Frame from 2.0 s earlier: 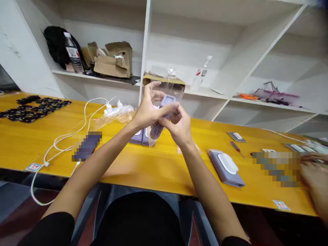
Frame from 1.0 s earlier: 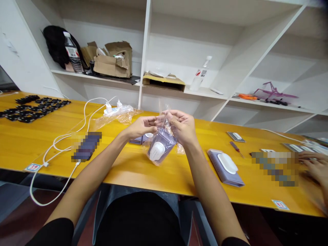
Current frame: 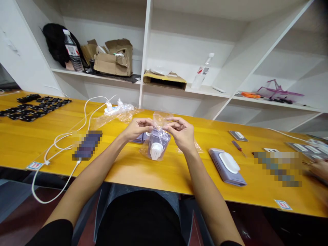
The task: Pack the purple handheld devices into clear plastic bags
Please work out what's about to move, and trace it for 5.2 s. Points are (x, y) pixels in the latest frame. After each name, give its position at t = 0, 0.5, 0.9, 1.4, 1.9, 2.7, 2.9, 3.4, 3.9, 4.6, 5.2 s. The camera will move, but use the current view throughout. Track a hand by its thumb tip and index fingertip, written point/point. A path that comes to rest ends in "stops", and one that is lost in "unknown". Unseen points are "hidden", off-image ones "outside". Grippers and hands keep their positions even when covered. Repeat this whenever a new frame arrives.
purple device in clear plastic bag: (158, 145) (158, 143) (157, 144) (155, 139) (156, 137) (155, 138) (155, 138) (155, 137) (154, 137) (154, 136) (168, 146)
left hand: (155, 129)/(153, 128) (155, 122)/(153, 123) (157, 123)/(153, 126) (150, 115)/(148, 118) (151, 118)/(149, 118) (146, 114)/(143, 119) (148, 115)/(144, 110) (148, 122)/(147, 114) (146, 119)/(145, 121) (146, 116)/(146, 122) (160, 115)/(156, 122)
right hand: (162, 126)/(166, 121) (173, 118)/(171, 120) (171, 135)/(169, 120) (167, 122)/(170, 123) (175, 119)/(178, 123) (176, 118)/(180, 120) (176, 120)/(180, 119) (174, 122)/(172, 118) (166, 125)/(166, 127) (170, 121)/(170, 128) (177, 116)/(179, 124)

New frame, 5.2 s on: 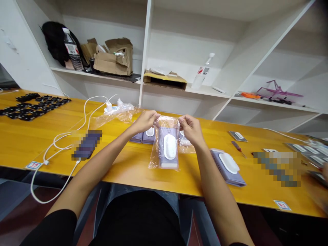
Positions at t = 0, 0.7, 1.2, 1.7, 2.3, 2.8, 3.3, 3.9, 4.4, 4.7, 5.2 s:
purple device in clear plastic bag: (168, 146) (169, 140) (167, 139) (167, 136) (166, 132) (168, 133) (165, 134) (168, 136) stops
purple device with white oval top: (149, 135) (149, 135) (149, 135) (149, 135) (149, 135) (151, 134) (150, 141) (148, 149) stops
clear plastic bag: (113, 115) (113, 115) (113, 115) (113, 115) (113, 115) (113, 115) (113, 115) (115, 114) (127, 100) (154, 110) (156, 119)
left hand: (160, 114)/(156, 121) (162, 121)/(160, 123) (160, 126)/(162, 122) (174, 156)/(173, 138) (169, 145)/(172, 131) (161, 131)/(154, 126) (154, 148)/(153, 135) (133, 121)/(133, 116) (116, 108)/(118, 107) (134, 113)/(137, 112) (138, 119)/(142, 118)
right hand: (177, 116)/(178, 124) (177, 120)/(179, 126) (173, 125)/(172, 126) (188, 121)/(186, 122) (183, 125)/(180, 124) (189, 120)/(186, 118) (160, 126)/(156, 127) (176, 124)/(173, 128) (178, 123)/(174, 128) (174, 127)/(179, 117) (164, 130)/(171, 119)

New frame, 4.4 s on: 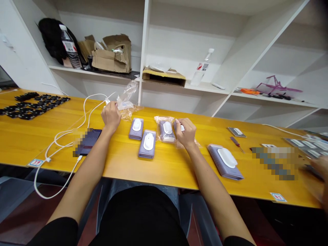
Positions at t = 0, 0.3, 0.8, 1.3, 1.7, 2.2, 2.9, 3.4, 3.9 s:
clear plastic bag: (126, 98) (153, 107) (155, 116) (160, 120) (167, 100) (161, 125) (163, 122) (157, 127) (160, 124)
left hand: (115, 106)/(117, 105) (133, 111)/(137, 110) (138, 116)/(142, 116) (156, 134)/(165, 133) (157, 130)/(149, 115) (144, 120)/(148, 121) (147, 123)/(150, 119) (157, 137)/(159, 114) (147, 126)/(156, 118)
right hand: (177, 120)/(173, 125) (173, 124)/(178, 114) (163, 127)/(170, 115) (178, 119)/(177, 121) (166, 124)/(165, 126) (177, 121)/(175, 119) (163, 128)/(168, 126) (156, 133)/(158, 135) (164, 127)/(176, 117)

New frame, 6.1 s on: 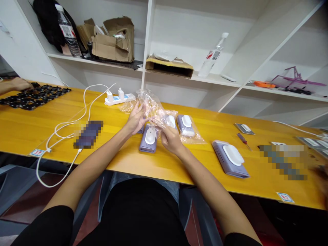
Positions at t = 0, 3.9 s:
clear plastic bag: (151, 111) (175, 113)
left hand: (146, 105)/(147, 94) (171, 147)/(176, 148)
right hand: (160, 131)/(151, 125) (175, 110)/(171, 101)

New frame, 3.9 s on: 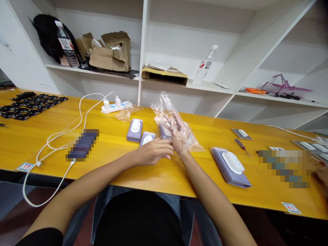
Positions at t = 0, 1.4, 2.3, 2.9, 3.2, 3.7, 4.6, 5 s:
clear plastic bag: (172, 122) (181, 144) (186, 146) (186, 146) (183, 145) (173, 134) (158, 125) (156, 123)
left hand: (169, 156)/(174, 157) (150, 122)/(150, 117) (145, 120)/(147, 119) (154, 138)/(166, 122) (157, 140)/(174, 134) (144, 126)/(155, 113) (155, 139)/(153, 110) (148, 128)/(143, 105)

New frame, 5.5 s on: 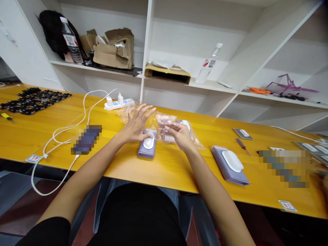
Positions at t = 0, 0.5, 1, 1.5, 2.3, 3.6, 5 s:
purple device with white oval top: (148, 144) (148, 144) (148, 144) (146, 144) (152, 153) (190, 144) (161, 127)
clear plastic bag: (158, 123) (157, 124) (156, 122) (146, 104) (148, 108) (153, 122) (156, 126)
left hand: (155, 136)/(155, 109) (153, 134)/(153, 108) (151, 130)/(152, 107) (142, 116)/(133, 95) (142, 118)/(135, 97) (148, 124)/(153, 108) (151, 126)/(154, 116)
right hand: (164, 127)/(162, 125) (165, 127)/(162, 124) (178, 118)/(169, 118) (139, 147)/(144, 131) (162, 163)/(152, 159) (192, 147)/(195, 140) (162, 131)/(177, 121)

